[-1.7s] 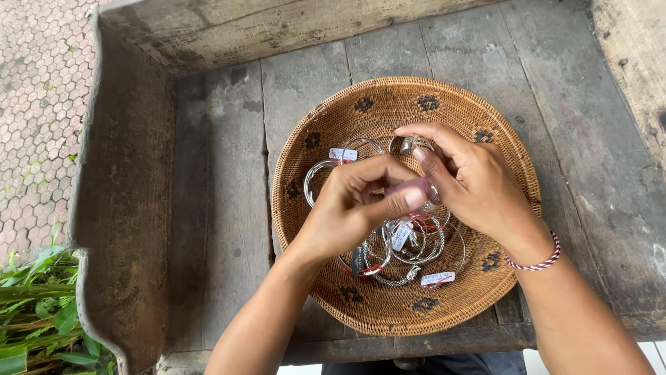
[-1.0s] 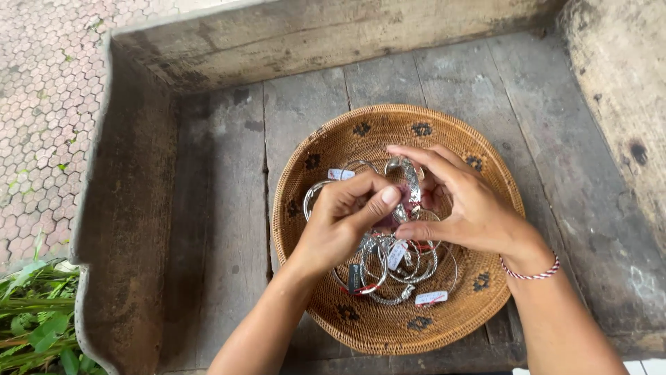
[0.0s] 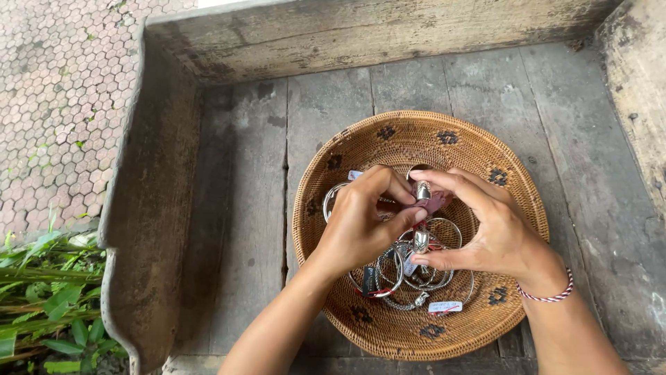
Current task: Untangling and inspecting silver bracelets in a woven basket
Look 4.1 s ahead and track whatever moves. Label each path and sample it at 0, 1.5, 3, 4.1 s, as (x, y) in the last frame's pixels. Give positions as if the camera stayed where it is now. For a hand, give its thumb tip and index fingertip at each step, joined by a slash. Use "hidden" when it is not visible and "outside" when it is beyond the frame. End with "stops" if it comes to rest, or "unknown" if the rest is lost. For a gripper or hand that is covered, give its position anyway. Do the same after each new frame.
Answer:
wide patterned silver cuff bracelet: (421, 217) (421, 235) (418, 219) (420, 226)
left hand: (422, 214)/(408, 205) (413, 224)/(398, 225) (420, 226)/(401, 225) (403, 209)/(395, 215)
right hand: (414, 265)/(419, 175) (424, 277)/(410, 198) (423, 267)/(412, 182) (429, 272)/(414, 191)

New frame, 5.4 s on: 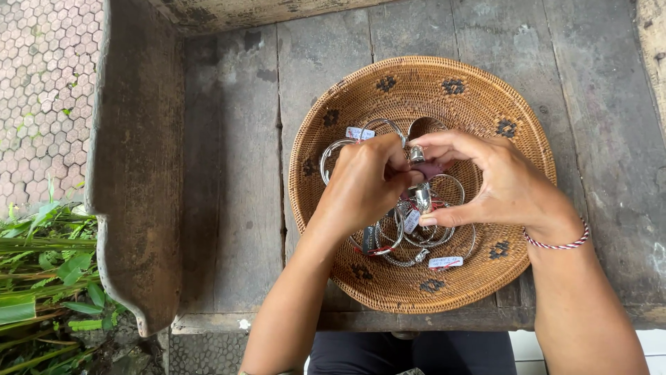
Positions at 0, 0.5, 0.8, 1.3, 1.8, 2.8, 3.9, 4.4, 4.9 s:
wide patterned silver cuff bracelet: (419, 182) (423, 181) (420, 179) (421, 181) (423, 183) (428, 181) (421, 196) stops
small purple polishing cloth: (427, 169) (432, 154) (427, 161) (427, 164) (428, 161) (433, 153) (435, 156) (436, 156) (432, 160)
left hand: (411, 178)/(391, 176) (410, 149)/(395, 161) (402, 166)/(394, 165) (409, 165)/(392, 166) (404, 161)/(394, 169) (420, 158)/(432, 144) (433, 165)/(414, 162) (433, 167)/(414, 160) (429, 166)/(426, 159)
right hand: (426, 224)/(414, 145) (425, 221)/(414, 151) (424, 222)/(415, 141) (422, 221)/(412, 150) (426, 224)/(416, 158) (426, 214)/(419, 147) (422, 231)/(428, 170) (421, 232)/(431, 170) (425, 231)/(438, 174)

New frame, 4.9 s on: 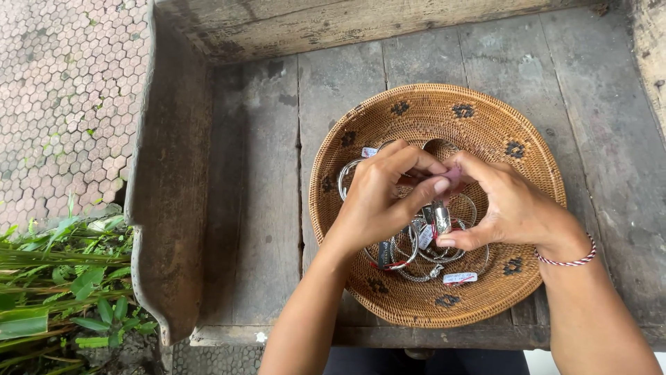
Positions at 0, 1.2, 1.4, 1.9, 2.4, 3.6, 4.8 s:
wide patterned silver cuff bracelet: (440, 213) (439, 214) (442, 213) (443, 211) (439, 209) (438, 209) (451, 178)
small purple polishing cloth: (448, 178) (445, 179) (442, 178) (438, 178) (440, 176) (446, 184) (454, 201)
left hand: (445, 184)/(442, 177) (446, 187)/(439, 179) (441, 183)/(442, 176) (436, 181)/(442, 173) (442, 183)/(440, 174) (450, 190)/(451, 178) (454, 213)/(458, 195)
right hand: (440, 246)/(452, 192) (438, 249)/(448, 192) (442, 247)/(442, 188) (445, 247)/(439, 183) (440, 246)/(442, 185) (435, 244)/(442, 181) (442, 231)/(447, 154)

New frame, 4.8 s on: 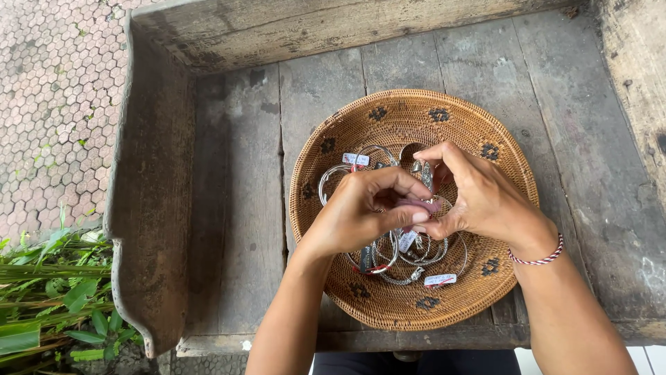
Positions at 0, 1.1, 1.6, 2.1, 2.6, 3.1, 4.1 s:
wide patterned silver cuff bracelet: (426, 182) (421, 190) (419, 192) (419, 195) (418, 193) (417, 198) (421, 191)
small purple polishing cloth: (425, 206) (425, 214) (424, 222) (414, 214) (425, 218) (424, 221) (428, 216)
left hand: (425, 218)/(429, 200) (426, 220)/(421, 205) (425, 228)/(421, 209) (424, 209)/(422, 205) (426, 228)/(426, 202) (426, 232)/(425, 204) (428, 218)/(421, 200)
right hand: (418, 235)/(422, 158) (418, 239)/(417, 164) (424, 238)/(416, 165) (416, 240)/(414, 168) (417, 241)/(417, 167) (416, 247)/(415, 170) (420, 233)/(410, 167)

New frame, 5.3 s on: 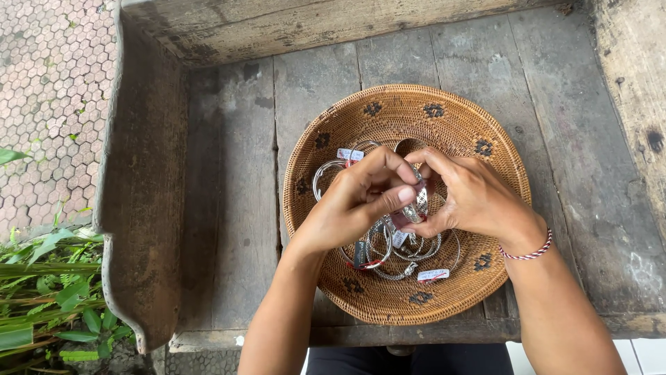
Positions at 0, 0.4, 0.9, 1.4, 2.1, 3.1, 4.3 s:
wide patterned silver cuff bracelet: (417, 199) (419, 208) (415, 201) (415, 204) (420, 201) (417, 206) (418, 181)
small purple polishing cloth: (406, 206) (412, 209) (427, 217) (422, 226) (429, 217) (399, 208) (398, 176)
left hand: (413, 195)/(410, 187) (417, 207)/(420, 199) (422, 222)/(431, 200) (427, 232)/(426, 209) (430, 225)/(444, 205) (402, 177)/(413, 194) (408, 175)/(404, 160)
right hand: (403, 234)/(411, 170) (410, 241)/(404, 181) (418, 237)/(408, 182) (409, 248)/(413, 182) (411, 251)/(424, 190) (406, 254)/(416, 199) (406, 222)/(400, 139)

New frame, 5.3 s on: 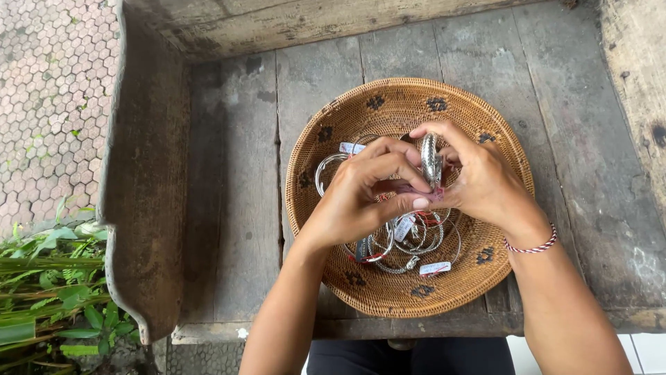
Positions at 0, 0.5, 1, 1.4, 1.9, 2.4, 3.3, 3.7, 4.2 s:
wide patterned silver cuff bracelet: (431, 161) (429, 166) (432, 171) (416, 157) (422, 180) (425, 170) (424, 159) stops
small purple polishing cloth: (429, 195) (428, 185) (420, 174) (409, 190) (402, 198) (406, 181) (407, 196) (399, 194) (399, 198)
left hand: (427, 199)/(426, 183) (430, 192)/(433, 173) (422, 176)/(419, 168) (414, 193)/(410, 159) (406, 181)/(409, 168) (413, 190)/(413, 172) (422, 203)/(407, 198) (418, 201)/(401, 190) (418, 205)/(400, 196)
right hand: (410, 216)/(416, 135) (410, 213)/(407, 137) (424, 201)/(415, 145) (398, 206)/(406, 152) (404, 214)/(395, 145) (409, 208)/(404, 147) (407, 203)/(426, 155) (411, 209)/(422, 157) (409, 207)/(421, 158)

